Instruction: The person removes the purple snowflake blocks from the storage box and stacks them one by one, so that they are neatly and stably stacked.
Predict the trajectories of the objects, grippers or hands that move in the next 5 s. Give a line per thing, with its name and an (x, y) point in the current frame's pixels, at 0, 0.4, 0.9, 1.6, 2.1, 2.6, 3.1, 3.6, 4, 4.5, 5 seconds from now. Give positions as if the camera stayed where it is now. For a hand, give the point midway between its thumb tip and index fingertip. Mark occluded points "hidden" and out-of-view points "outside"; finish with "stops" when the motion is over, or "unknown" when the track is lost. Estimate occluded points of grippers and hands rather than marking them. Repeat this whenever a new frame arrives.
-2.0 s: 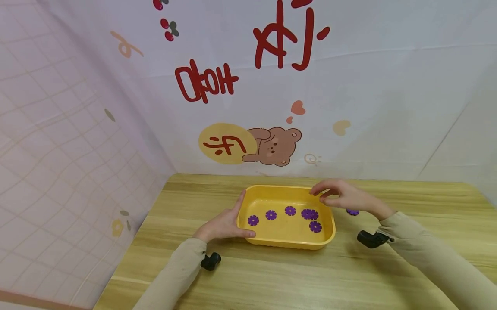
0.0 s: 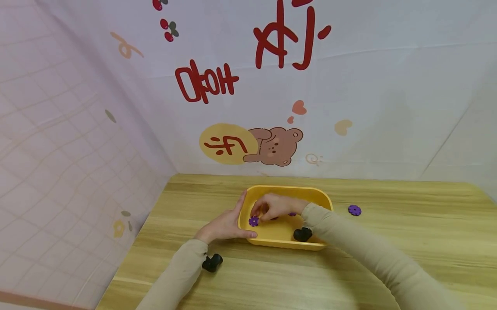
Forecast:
purple snowflake block: (254, 221) (254, 222) (255, 221) (258, 217) (262, 209) (273, 207) (293, 204) (315, 199) (332, 198) (348, 199) (355, 207)
right hand: (256, 221) (255, 223) (255, 223) (257, 220) (263, 211) (274, 208) (294, 206) (316, 201) (334, 201) (350, 200) (356, 210)

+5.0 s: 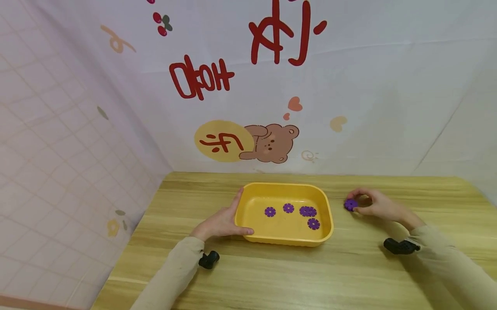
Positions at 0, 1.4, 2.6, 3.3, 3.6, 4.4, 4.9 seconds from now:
purple snowflake block: (305, 211) (305, 211) (305, 211) (305, 211) (305, 211) (297, 210) (293, 210)
right hand: (352, 206) (354, 205) (330, 196) (305, 202) (299, 201) (292, 210) (289, 214)

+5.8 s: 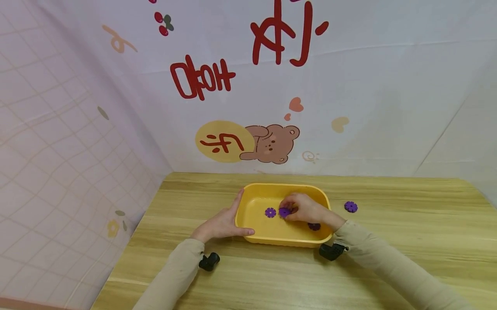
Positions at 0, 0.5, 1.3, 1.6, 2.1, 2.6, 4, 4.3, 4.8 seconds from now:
purple snowflake block: (285, 212) (283, 209) (307, 201) (319, 197) (335, 195) (347, 201) (352, 205) stops
right hand: (284, 215) (283, 213) (306, 204) (318, 200) (335, 196) (347, 203) (352, 207) (352, 207) (351, 201)

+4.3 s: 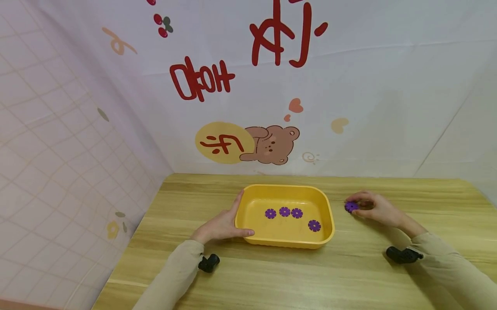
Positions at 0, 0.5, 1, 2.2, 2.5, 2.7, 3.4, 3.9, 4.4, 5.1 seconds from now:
purple snowflake block: (315, 226) (315, 226) (315, 226) (315, 226) (315, 226) (315, 226) (298, 216) (297, 216) (289, 220) (285, 222)
right hand: (352, 208) (352, 202) (339, 196) (303, 212) (299, 216) (299, 220) (291, 223) (292, 222) (288, 223) (284, 226)

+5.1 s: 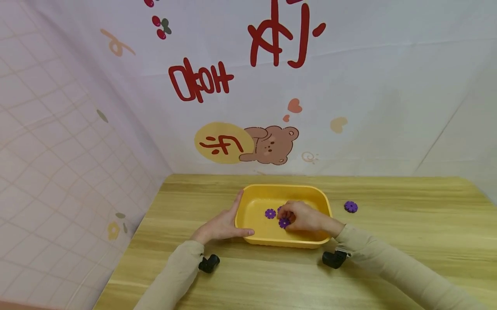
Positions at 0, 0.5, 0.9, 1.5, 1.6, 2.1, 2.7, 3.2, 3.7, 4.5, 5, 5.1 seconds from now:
purple snowflake block: (284, 222) (280, 221) (285, 215) (303, 207) (307, 206) (327, 200) (340, 199) (348, 202) (351, 204) stops
right hand: (283, 226) (279, 226) (284, 219) (301, 211) (305, 210) (326, 203) (342, 201) (349, 204) (353, 206) stops

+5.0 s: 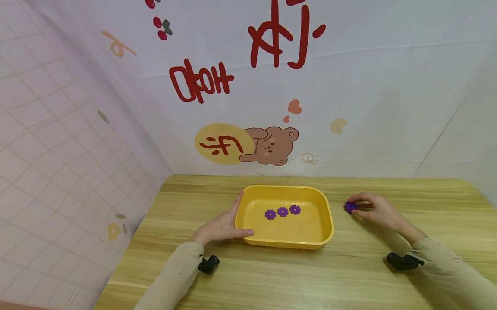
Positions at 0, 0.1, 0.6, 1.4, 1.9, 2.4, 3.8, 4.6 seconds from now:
purple snowflake block: (295, 209) (295, 209) (295, 209) (295, 209) (295, 209) (295, 209) (283, 210) (275, 209)
purple snowflake block: (283, 212) (283, 212) (283, 212) (283, 212) (283, 212) (283, 212) (273, 214) (265, 215)
purple snowflake block: (270, 214) (270, 214) (270, 214) (270, 214) (270, 214) (270, 214) (262, 217) (255, 219)
right hand: (351, 208) (351, 208) (352, 202) (334, 192) (315, 192) (297, 195) (282, 213) (277, 213)

